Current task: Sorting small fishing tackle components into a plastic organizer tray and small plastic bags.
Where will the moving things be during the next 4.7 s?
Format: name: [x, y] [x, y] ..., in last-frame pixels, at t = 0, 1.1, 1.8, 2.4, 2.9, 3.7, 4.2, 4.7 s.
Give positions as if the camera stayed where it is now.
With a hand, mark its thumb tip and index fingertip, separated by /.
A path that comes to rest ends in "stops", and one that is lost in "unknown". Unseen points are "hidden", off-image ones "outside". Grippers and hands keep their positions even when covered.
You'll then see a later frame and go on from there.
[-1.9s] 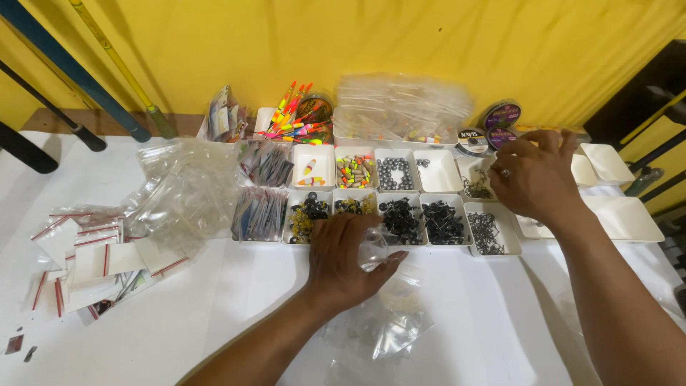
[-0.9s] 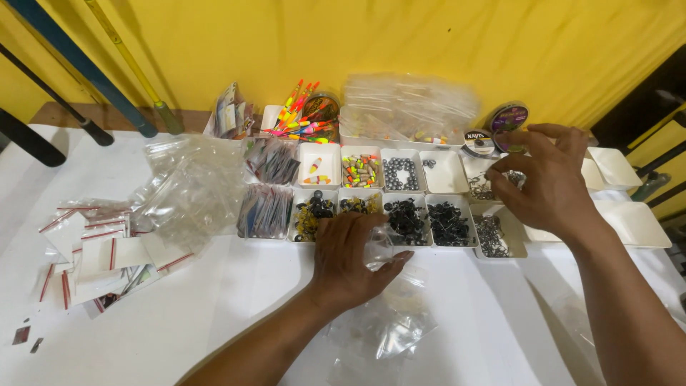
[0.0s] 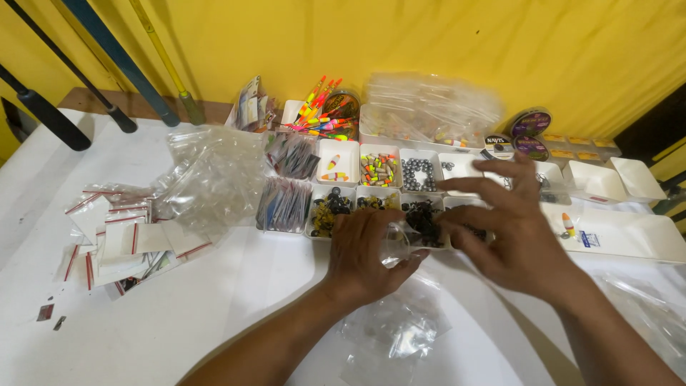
small clear zip bag with float and tackle: [396, 249] [398, 247] [413, 253] [478, 216] [585, 203] [580, 214] stops
left hand: [421, 253]/[401, 218] [432, 266]/[394, 208] [413, 234]/[409, 230] [409, 238]/[400, 211] [408, 236]/[401, 219] [404, 234]/[399, 224] [405, 233]/[402, 230] [411, 236]/[404, 231]
right hand: [450, 224]/[439, 222] [423, 268]/[432, 230] [416, 236]/[418, 230] [501, 215]/[504, 206] [596, 204]/[615, 197] [576, 210]/[633, 173] [451, 286]/[451, 258] [434, 308]/[443, 276]

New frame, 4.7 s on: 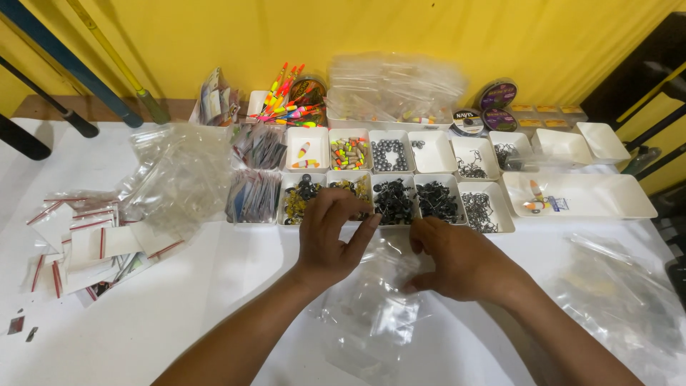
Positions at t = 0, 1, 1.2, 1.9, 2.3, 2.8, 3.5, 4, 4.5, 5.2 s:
small clear zip bag: [386, 273] [400, 233] [394, 234] [389, 252] [395, 263] [393, 255] [388, 257] [396, 248] [403, 254] [396, 262]
left hand: [376, 216]/[369, 211] [427, 273]/[399, 186] [419, 270]/[398, 191] [409, 255]/[397, 233] [411, 264]/[398, 239] [399, 251]/[402, 226] [402, 263]/[402, 212] [397, 256]/[400, 217] [375, 270]/[414, 211] [413, 269]/[400, 225]
right hand: [408, 285]/[415, 253] [410, 223]/[434, 240] [402, 233]/[426, 245] [398, 256]/[423, 267] [402, 257]/[411, 248] [406, 236]/[408, 230] [388, 261]/[389, 271] [409, 257]/[432, 273] [423, 264]/[396, 250] [393, 299]/[382, 274]

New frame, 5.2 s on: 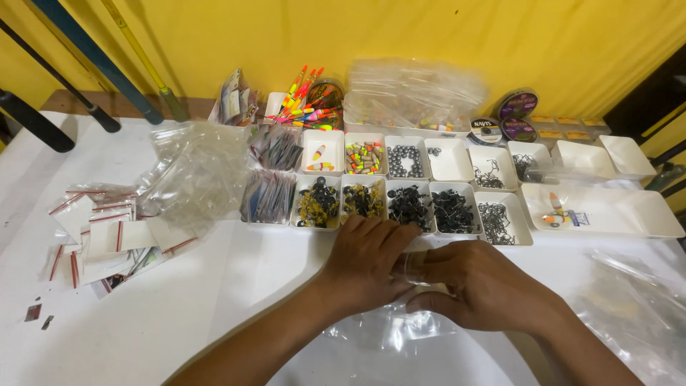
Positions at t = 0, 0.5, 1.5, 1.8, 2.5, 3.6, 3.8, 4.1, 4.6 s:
small clear zip bag: [409, 270] [407, 268] [397, 257] [401, 261] [391, 247] [390, 248] stops
small orange, white and yellow fishing float: [318, 153] [318, 153] [318, 153] [318, 153] [318, 153] [318, 153] [318, 153] [341, 154] [393, 157]
left hand: [426, 278]/[415, 233] [418, 279]/[417, 242] [421, 266]/[405, 230] [424, 266]/[408, 233] [419, 255]/[396, 219] [418, 250]/[393, 219] [416, 250]/[390, 216] stops
right hand: [406, 309]/[395, 282] [411, 315]/[418, 295] [478, 215]/[474, 205] [459, 171]/[461, 163] [438, 162]/[439, 160] [355, 160]/[352, 157] [345, 154]/[332, 149] [328, 152]/[334, 157] [398, 165]/[406, 156]

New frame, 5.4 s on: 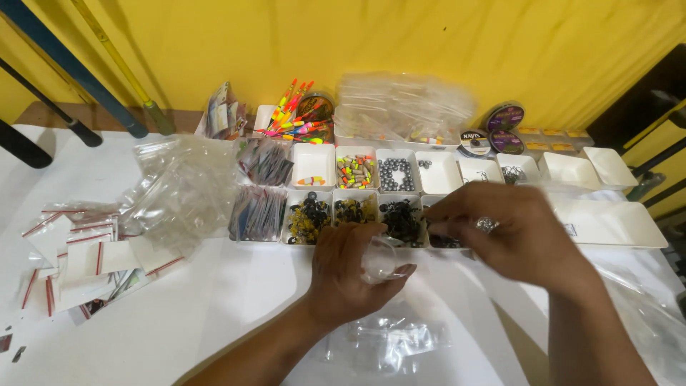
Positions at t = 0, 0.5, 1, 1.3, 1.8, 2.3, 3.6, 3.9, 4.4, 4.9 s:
small clear zip bag: [382, 261] [381, 260] [381, 260] [379, 259] [381, 260] [379, 261] [387, 253] [384, 244] [551, 189] [557, 209]
left hand: [412, 265]/[384, 231] [410, 264]/[384, 231] [409, 265]/[383, 231] [410, 264]/[383, 231] [411, 265]/[384, 230] [412, 265]/[381, 229] [385, 245]/[377, 233] [362, 238]/[360, 236] [391, 259]/[377, 237] [396, 261]/[386, 243]
right hand: [449, 219]/[432, 217] [496, 193]/[482, 186] [495, 187]/[485, 191] [497, 181]/[493, 187] [484, 183]/[487, 179] [413, 247]/[406, 244] [403, 245]/[406, 235] [387, 266]/[402, 209] [558, 195]/[563, 184] [583, 230]/[581, 230]

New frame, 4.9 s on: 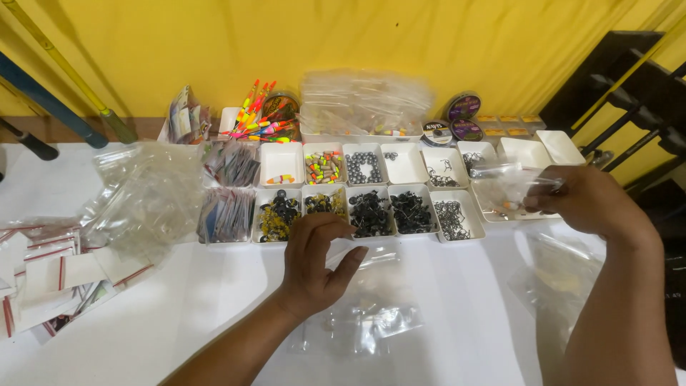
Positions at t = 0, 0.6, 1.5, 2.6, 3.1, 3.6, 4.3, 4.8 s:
small clear zip bag: [370, 279] [370, 279] [370, 279] [382, 261] [376, 229] [365, 249] [361, 271] [358, 252]
left hand: [360, 247]/[349, 231] [361, 246]/[351, 230] [336, 226]/[333, 219] [355, 224]/[352, 210] [387, 263]/[365, 189] [384, 266]/[369, 214] [378, 270]/[374, 235] [371, 262]/[367, 223]
right hand: [535, 205]/[533, 206] [510, 204]/[528, 184] [426, 262]/[414, 235] [415, 241]/[412, 234] [393, 219]/[389, 214] [362, 244]/[390, 244] [363, 259]/[380, 266] [371, 246]/[378, 240]

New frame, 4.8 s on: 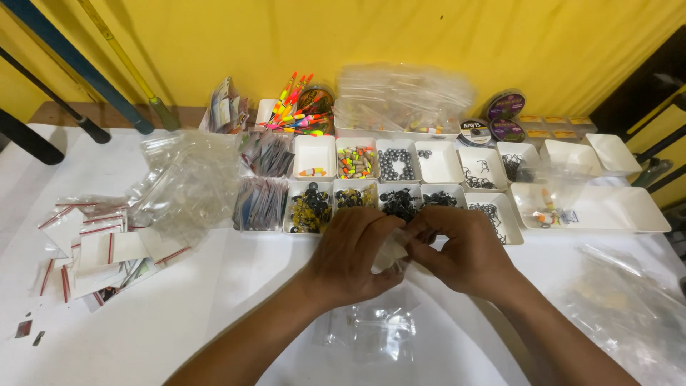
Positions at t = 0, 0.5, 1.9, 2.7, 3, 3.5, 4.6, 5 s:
small clear zip bag: [391, 252] [385, 239] [395, 233] [391, 252] [393, 250] [385, 244] [376, 243] [383, 243]
left hand: [403, 263]/[402, 223] [394, 244]/[389, 208] [412, 255]/[391, 186] [405, 271]/[389, 228] [411, 268]/[393, 227] [408, 249]/[389, 223] [410, 247]/[383, 219] [404, 248]/[381, 217]
right hand: [403, 247]/[410, 242] [411, 231]/[410, 225] [395, 251]/[413, 258] [400, 271]/[386, 269] [401, 268]/[385, 269] [457, 180]/[457, 173] [433, 154]/[433, 157] [407, 227]/[395, 227]

